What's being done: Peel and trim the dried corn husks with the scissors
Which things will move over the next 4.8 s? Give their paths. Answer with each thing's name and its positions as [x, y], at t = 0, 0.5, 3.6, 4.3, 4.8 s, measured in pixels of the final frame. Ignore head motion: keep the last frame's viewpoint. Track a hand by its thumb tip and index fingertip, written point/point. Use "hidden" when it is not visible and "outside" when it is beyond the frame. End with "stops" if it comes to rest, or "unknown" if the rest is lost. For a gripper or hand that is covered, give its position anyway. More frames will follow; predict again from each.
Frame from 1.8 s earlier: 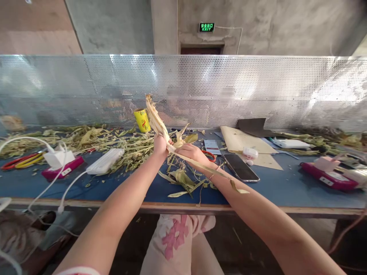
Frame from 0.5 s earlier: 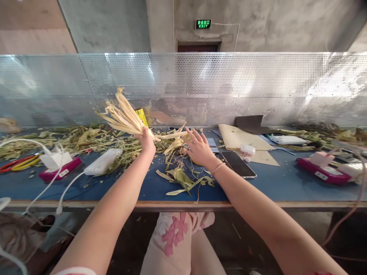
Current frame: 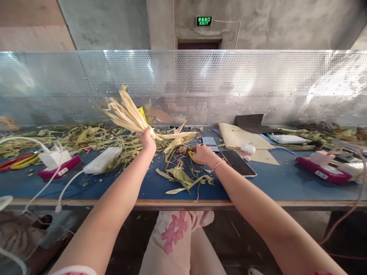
red and yellow scissors: [194, 155] [190, 150] [188, 151] [188, 151] [194, 145]
dried corn husk bundle: [130, 116] [131, 113] [162, 134] [161, 146] [148, 137]
corn stalk stub with short husks: [177, 139] [168, 132] hidden [167, 134] [167, 134]
left hand: [148, 127]/[142, 130] [149, 123]/[141, 120] [152, 131]/[151, 125] [156, 145]/[162, 139] [144, 137]/[144, 129]
right hand: [195, 156]/[197, 150] [190, 151]/[195, 149] [187, 150]/[189, 146] [188, 152]/[190, 147] [193, 146]/[198, 144]

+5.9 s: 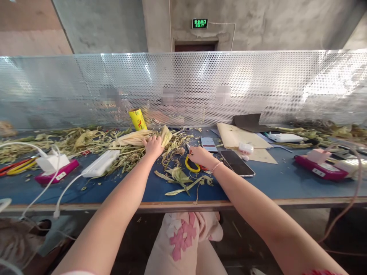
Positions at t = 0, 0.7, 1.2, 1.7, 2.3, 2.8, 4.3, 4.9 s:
dried corn husk bundle: [135, 138] [135, 138] [135, 138] [135, 138] [135, 138] [131, 142] [177, 150] [193, 132]
corn stalk stub with short husks: [165, 136] [168, 124] [182, 133] [150, 123] [164, 128] stops
left hand: [163, 147]/[162, 141] [151, 130]/[155, 136] [164, 135]/[164, 139] [150, 132]/[151, 131] [157, 143]/[158, 138] [157, 146]/[154, 145] [186, 148]/[192, 137] [171, 142]/[171, 135]
right hand: [190, 155]/[190, 155] [190, 154]/[190, 156] [191, 138]/[193, 132] [194, 140]/[191, 134] [191, 152]/[188, 152] [189, 156]/[188, 153] [175, 151]/[172, 150] [192, 137]/[191, 138]

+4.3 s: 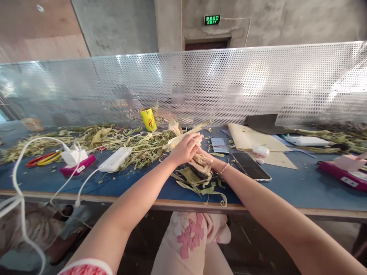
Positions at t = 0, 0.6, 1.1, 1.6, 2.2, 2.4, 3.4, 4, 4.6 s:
dried corn husk bundle: [194, 149] [206, 131] [192, 117] [210, 125] [202, 127] [195, 126] [207, 122] [201, 123] [195, 125]
left hand: [197, 147]/[204, 137] [181, 140]/[181, 133] [177, 132]/[177, 134] [189, 140]/[188, 141] [182, 138]/[184, 144] [180, 136]/[182, 142] [187, 139]/[188, 140] [191, 137]/[189, 136] [188, 135]/[186, 133]
right hand: [185, 149]/[183, 149] [203, 136]/[202, 137] [202, 134]/[200, 138] [197, 138]/[196, 139] [196, 140]/[200, 143] [194, 144]/[198, 146] [196, 140]/[197, 139] [194, 141]/[195, 141] [196, 142]/[199, 138]

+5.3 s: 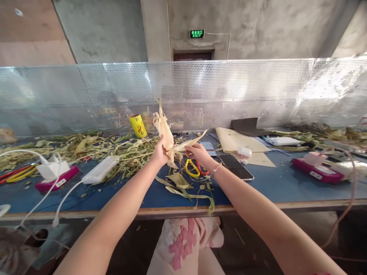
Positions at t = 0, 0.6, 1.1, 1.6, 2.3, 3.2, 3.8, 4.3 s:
dried corn husk bundle: [165, 133] [171, 129] [167, 128] [162, 128] [119, 121] [155, 137] [162, 145] [162, 145]
single corn husk leaf: [189, 143] [190, 134] [190, 146] [192, 168] [195, 150] [184, 152] [176, 159] [153, 144]
left hand: [164, 133]/[171, 137] [178, 143]/[175, 137] [173, 138]/[173, 138] [167, 135]/[167, 138] [135, 128]/[134, 127] [152, 141]/[141, 135] [176, 145]/[175, 144] [148, 128]/[149, 131]
right hand: [183, 148]/[185, 148] [186, 144]/[189, 135] [177, 156]/[176, 152] [176, 159]/[173, 161] [181, 147]/[179, 151] [191, 148]/[185, 140] [185, 157]/[171, 149] [184, 159]/[170, 150]

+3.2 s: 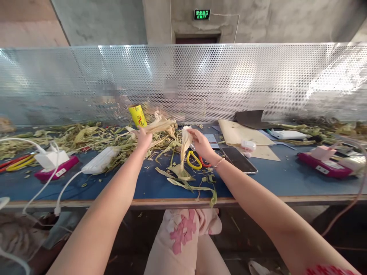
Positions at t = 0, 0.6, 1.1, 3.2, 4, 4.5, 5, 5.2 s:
red and yellow scissors: [196, 157] [196, 157] [196, 157] [195, 154] [195, 139] [192, 140] [185, 145] [185, 145]
dried corn husk bundle: [155, 128] [163, 135] stops
single corn husk leaf: [185, 144] [177, 151] [153, 135] [168, 129] [163, 125] [162, 127] [153, 122] [156, 123]
left hand: [152, 133]/[140, 126] [177, 136]/[176, 135] [147, 118]/[149, 121] [164, 128]/[164, 130] [158, 125]/[158, 128] [157, 128]/[154, 135] [151, 124]/[148, 131] [153, 124]/[152, 131]
right hand: [192, 139]/[186, 131] [186, 149]/[172, 140] [185, 151]/[171, 142] [193, 157]/[196, 149] [194, 144]/[193, 139] [185, 144]/[188, 138] [180, 154]/[182, 142] [180, 154]/[182, 142]

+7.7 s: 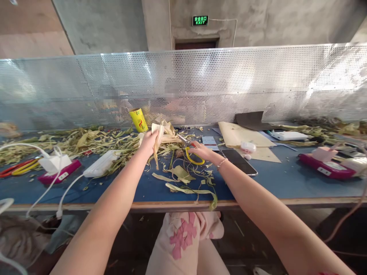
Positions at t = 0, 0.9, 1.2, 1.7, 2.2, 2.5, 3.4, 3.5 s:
red and yellow scissors: [191, 149] [193, 142] [197, 145] [202, 148] stops
single corn husk leaf: [157, 137] [164, 139] [167, 141] [166, 144] [169, 150] stops
left hand: [159, 129]/[159, 131] [159, 138]/[160, 138] [165, 139]/[163, 143] [165, 143]/[166, 142] [169, 147]/[168, 151] stops
right hand: [188, 150]/[189, 145] [194, 146]/[191, 136] [193, 151]/[193, 141] [200, 152]/[195, 145] [201, 153]/[194, 149] stops

